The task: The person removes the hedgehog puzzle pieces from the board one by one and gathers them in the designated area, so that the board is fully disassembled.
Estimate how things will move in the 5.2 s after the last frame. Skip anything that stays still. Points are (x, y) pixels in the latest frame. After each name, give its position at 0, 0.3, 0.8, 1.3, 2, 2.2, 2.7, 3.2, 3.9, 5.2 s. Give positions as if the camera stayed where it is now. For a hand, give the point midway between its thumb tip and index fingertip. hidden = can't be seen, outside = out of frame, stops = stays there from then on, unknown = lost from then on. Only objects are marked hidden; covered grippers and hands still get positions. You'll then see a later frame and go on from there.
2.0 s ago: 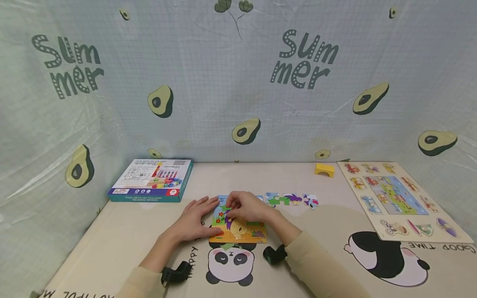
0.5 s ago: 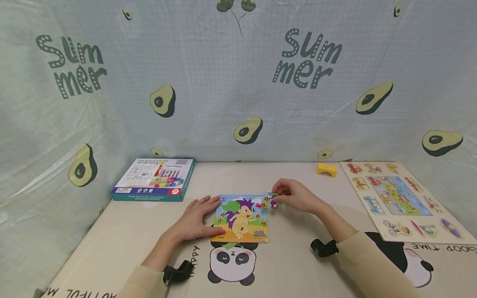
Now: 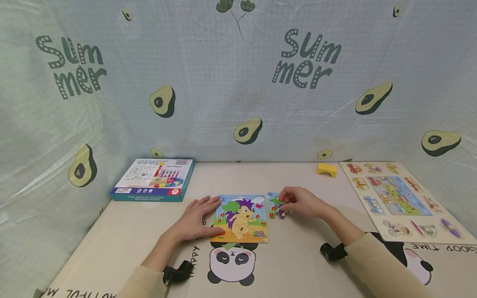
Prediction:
right hand: (277, 205) (277, 207) (276, 210) (275, 215) (275, 214) (275, 209) (260, 202) (241, 204) (236, 214) (233, 206)

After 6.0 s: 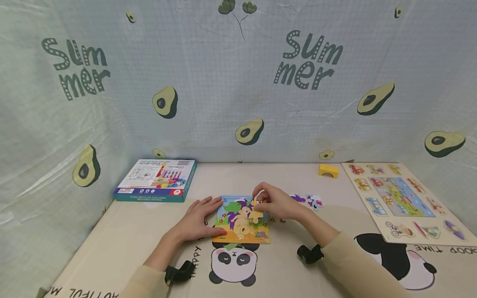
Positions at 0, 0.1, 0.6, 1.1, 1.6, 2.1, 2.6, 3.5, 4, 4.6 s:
puzzle piece with yellow hedgehog body: (256, 213) (259, 210) (280, 206) (295, 210) (300, 216) (299, 217) (299, 217) (299, 217) (298, 223) (298, 223)
right hand: (251, 202) (254, 201) (275, 197) (291, 201) (294, 208) (293, 211) (292, 218) (291, 217) (283, 210) (263, 207)

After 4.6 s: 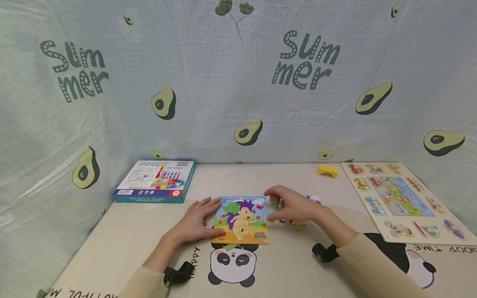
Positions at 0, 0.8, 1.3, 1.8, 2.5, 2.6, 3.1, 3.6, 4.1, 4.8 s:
puzzle piece with hedgehog snout and flowers: (257, 219) (257, 219) (257, 219) (256, 217) (256, 216) (256, 216) (257, 214) (262, 211) (274, 208) (288, 208)
right hand: (262, 207) (248, 212) (247, 216) (247, 219) (247, 214) (247, 214) (248, 211) (257, 208) (270, 206) (284, 205)

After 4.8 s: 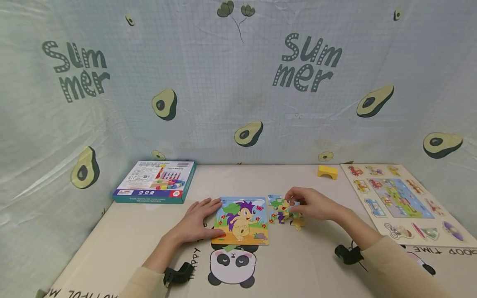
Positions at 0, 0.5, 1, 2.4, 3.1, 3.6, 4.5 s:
puzzle piece with hedgehog snout and flowers: (288, 209) (298, 211) (305, 213) (316, 218) stops
right hand: (284, 206) (291, 209) (299, 211) (311, 217) (309, 220) (310, 220) (296, 203)

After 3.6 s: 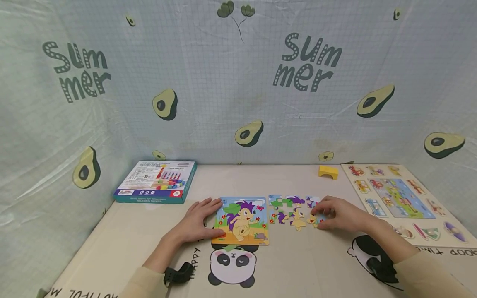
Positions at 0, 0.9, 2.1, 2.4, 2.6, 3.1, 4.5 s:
right hand: (310, 220) (296, 203) (240, 205) (231, 211) (226, 216) (222, 224) (222, 230)

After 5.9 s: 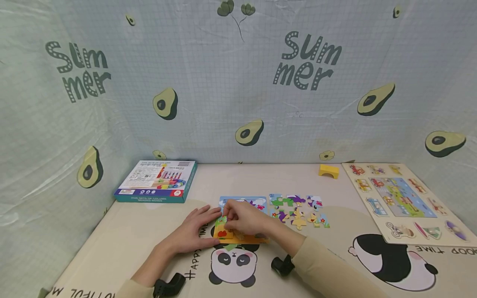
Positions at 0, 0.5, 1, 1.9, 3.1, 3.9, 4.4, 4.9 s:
orange corner puzzle piece with red apple: (224, 229) (233, 225) (249, 226) (274, 231) (279, 235) stops
right hand: (222, 222) (230, 214) (246, 216) (270, 221) (275, 231) (273, 235) (267, 222) (250, 219)

